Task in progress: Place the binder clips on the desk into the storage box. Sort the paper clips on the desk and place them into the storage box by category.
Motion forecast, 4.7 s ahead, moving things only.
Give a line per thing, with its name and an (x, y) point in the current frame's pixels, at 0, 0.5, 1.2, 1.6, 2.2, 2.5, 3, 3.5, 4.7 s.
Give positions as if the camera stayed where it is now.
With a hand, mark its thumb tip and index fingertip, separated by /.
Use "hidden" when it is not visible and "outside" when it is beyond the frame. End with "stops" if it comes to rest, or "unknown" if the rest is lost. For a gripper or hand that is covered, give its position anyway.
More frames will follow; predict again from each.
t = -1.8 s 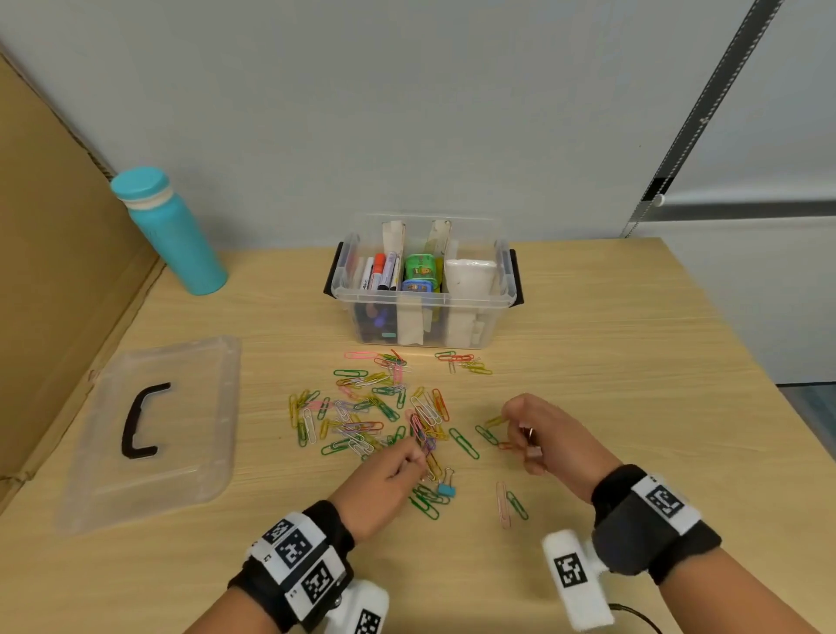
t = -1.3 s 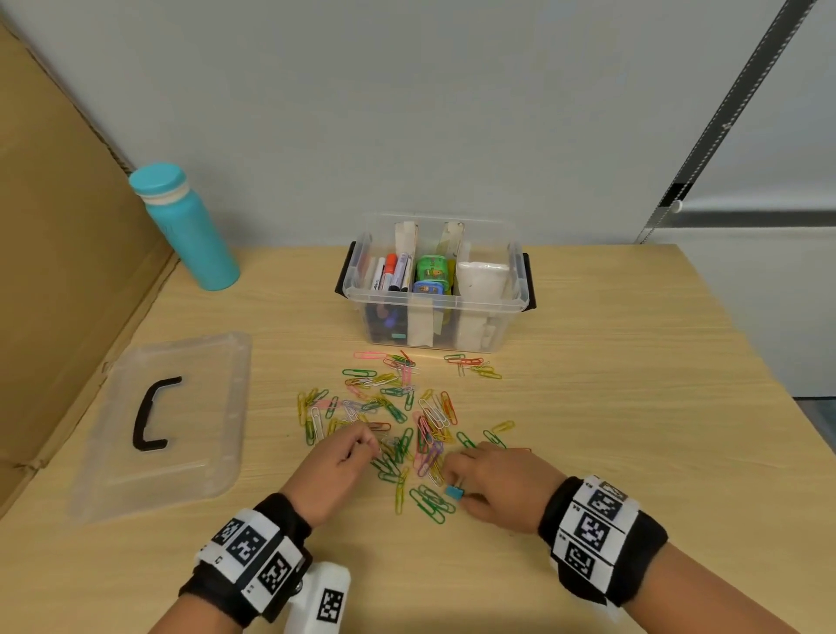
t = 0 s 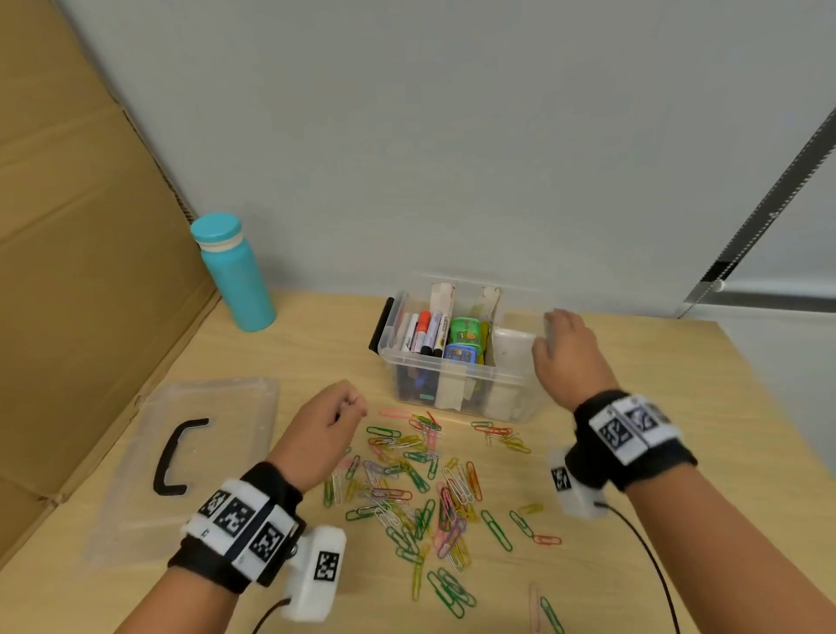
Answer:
pile of colored paper clips: (422, 494) (422, 494) (422, 494) (422, 494) (424, 508) (427, 502) (427, 504) (429, 502) (431, 517)
left hand: (363, 406)/(361, 419) (512, 308)/(520, 304) (406, 377)/(434, 364) (329, 492)/(347, 452) (350, 485)/(370, 446) (327, 475)/(352, 440) (381, 431)/(393, 393) (400, 445)/(429, 406) (412, 470)/(429, 455)
right hand: (540, 337)/(546, 313) (539, 358)/(557, 327) (536, 365)/(557, 332) (507, 560)/(531, 516) (494, 520)/(500, 517) (516, 523)/(520, 504) (495, 455)/(490, 419) (480, 452)/(467, 416) (468, 478)/(455, 480)

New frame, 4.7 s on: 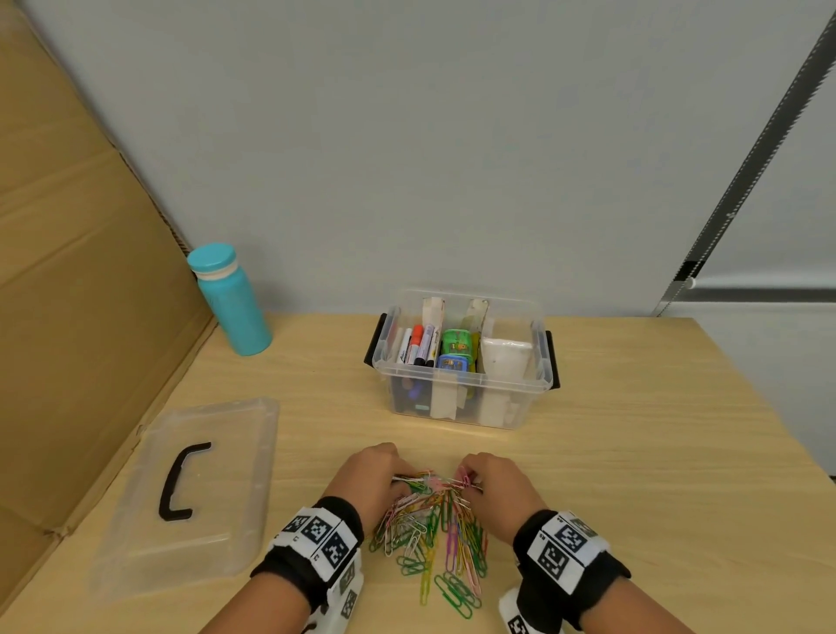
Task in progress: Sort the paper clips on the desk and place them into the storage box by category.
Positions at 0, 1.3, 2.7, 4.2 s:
left hand: (413, 477)/(428, 462) (388, 464)/(397, 440) (457, 367)/(471, 348) (383, 481)/(393, 469)
right hand: (467, 481)/(455, 484) (508, 350)/(500, 342) (539, 378)/(551, 342) (496, 409)/(491, 407)

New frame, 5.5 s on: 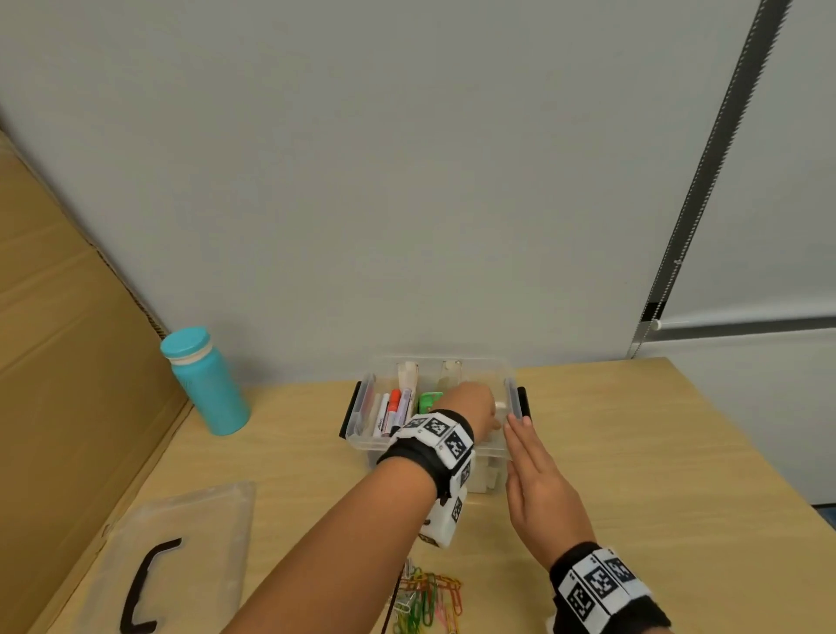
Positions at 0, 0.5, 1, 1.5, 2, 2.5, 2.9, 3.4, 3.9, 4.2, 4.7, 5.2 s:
pile of colored paper clips: (427, 599) (420, 612) (421, 596) (420, 587) (414, 598) (414, 598) (414, 598) (414, 598) (414, 598) (395, 597) (395, 591) (408, 591)
bunch of green and yellow paper clips: hidden hidden hidden (441, 577) (464, 500) (479, 414) hidden hidden hidden hidden hidden hidden
bunch of red, white and green paper clips: hidden hidden hidden (388, 578) (368, 551) (365, 553) (366, 546) (486, 411) hidden hidden hidden hidden
left hand: (496, 421)/(482, 425) (401, 603)/(390, 539) (412, 632)/(422, 553) (395, 577)/(406, 563) (377, 561)/(389, 537) (374, 563)/(384, 540) (376, 557)/(386, 535) (478, 418)/(481, 411) (454, 440)/(462, 421) (355, 604)/(354, 565) (361, 608)/(364, 593) (372, 595)/(378, 562)
right hand: (509, 472)/(503, 424) (434, 553)/(442, 499) outside/(427, 566) (440, 580)/(436, 570) (458, 509)/(456, 504) (486, 415)/(482, 412) (502, 400)/(487, 398) (512, 468)/(508, 424) (502, 479)/(510, 431) (426, 620)/(420, 562) (441, 614)/(422, 596) (430, 631)/(423, 555)

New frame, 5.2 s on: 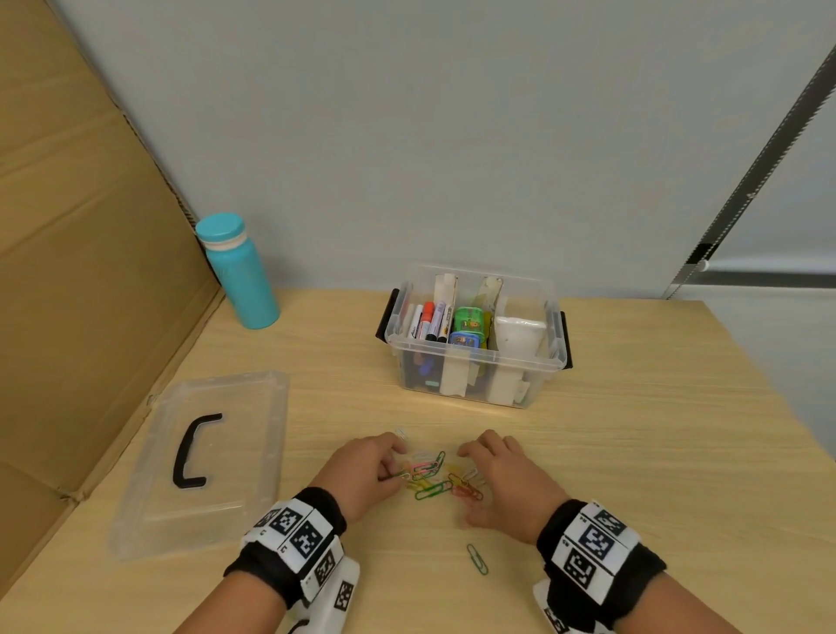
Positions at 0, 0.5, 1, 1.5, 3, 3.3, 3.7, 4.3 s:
green paper clip: (477, 558) (477, 558) (477, 558) (477, 558) (477, 558) (477, 558) (477, 558) (469, 540)
left hand: (403, 477)/(409, 452) (418, 471)/(420, 454) (414, 474)/(413, 459) (416, 463)/(404, 461) (414, 491)/(413, 458) (402, 474)/(409, 469) (385, 460)/(407, 461) (429, 472)/(430, 458)
right hand: (456, 511)/(452, 450) (463, 470)/(447, 456) (501, 387)/(496, 384) (527, 327)/(514, 330) (430, 486)/(423, 452) (450, 462)/(435, 454) (477, 449)/(468, 437) (473, 536)/(474, 532)

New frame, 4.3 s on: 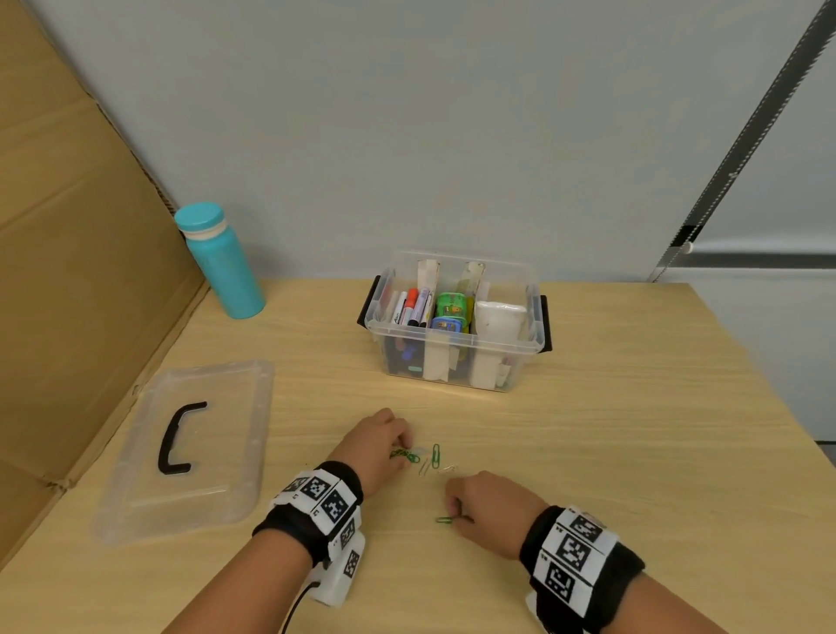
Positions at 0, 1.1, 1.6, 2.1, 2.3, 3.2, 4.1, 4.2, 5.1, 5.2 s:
green paper clip: (449, 519) hidden (470, 444) hidden hidden hidden hidden hidden hidden hidden
few green and white paper clips: hidden hidden (401, 452) (377, 426) (350, 418) hidden (359, 423) (359, 423) hidden hidden
left hand: (411, 454)/(413, 441) (375, 414)/(372, 434) (409, 451)/(403, 449) (375, 424)/(379, 436) (354, 406)/(360, 410) (383, 417)/(380, 413) (371, 422)/(370, 427) (369, 423)/(369, 426) (508, 324)/(497, 327) (507, 324)/(494, 332)
right hand: (453, 515)/(454, 511) (441, 454)/(441, 450) (460, 423)/(456, 432) (433, 460)/(426, 454) (427, 460)/(425, 458) (430, 461)/(432, 467) (488, 319)/(492, 325) (490, 315)/(490, 325) (532, 332)/(529, 302) (533, 332)/(529, 301)

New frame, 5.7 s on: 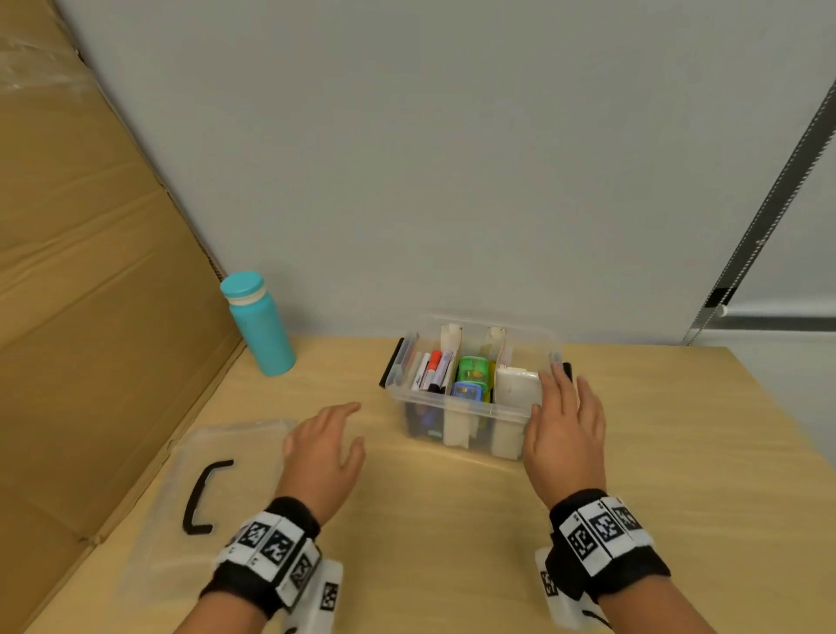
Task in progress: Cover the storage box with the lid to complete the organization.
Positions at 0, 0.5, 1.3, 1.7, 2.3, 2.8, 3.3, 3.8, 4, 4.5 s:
clear plastic lid with black handle: (216, 505) (228, 499) (295, 414) (432, 343) (471, 371) (460, 373) stops
left hand: (367, 434)/(367, 400) (207, 497)/(156, 474) (219, 397)/(223, 343) (345, 336)/(311, 301) (412, 355)/(405, 341) (398, 363)/(386, 336) (419, 378)/(382, 340) (430, 363)/(380, 340) (425, 361)/(390, 338) (428, 359)/(388, 336)
right hand: (537, 409)/(544, 377) (281, 512)/(287, 472) (312, 358)/(346, 302) (527, 302)/(531, 315) (526, 353)/(559, 343) (493, 354)/(541, 336) (483, 362)/(542, 334) (483, 363)/(542, 334) (483, 363)/(542, 335) (481, 364)/(554, 351)

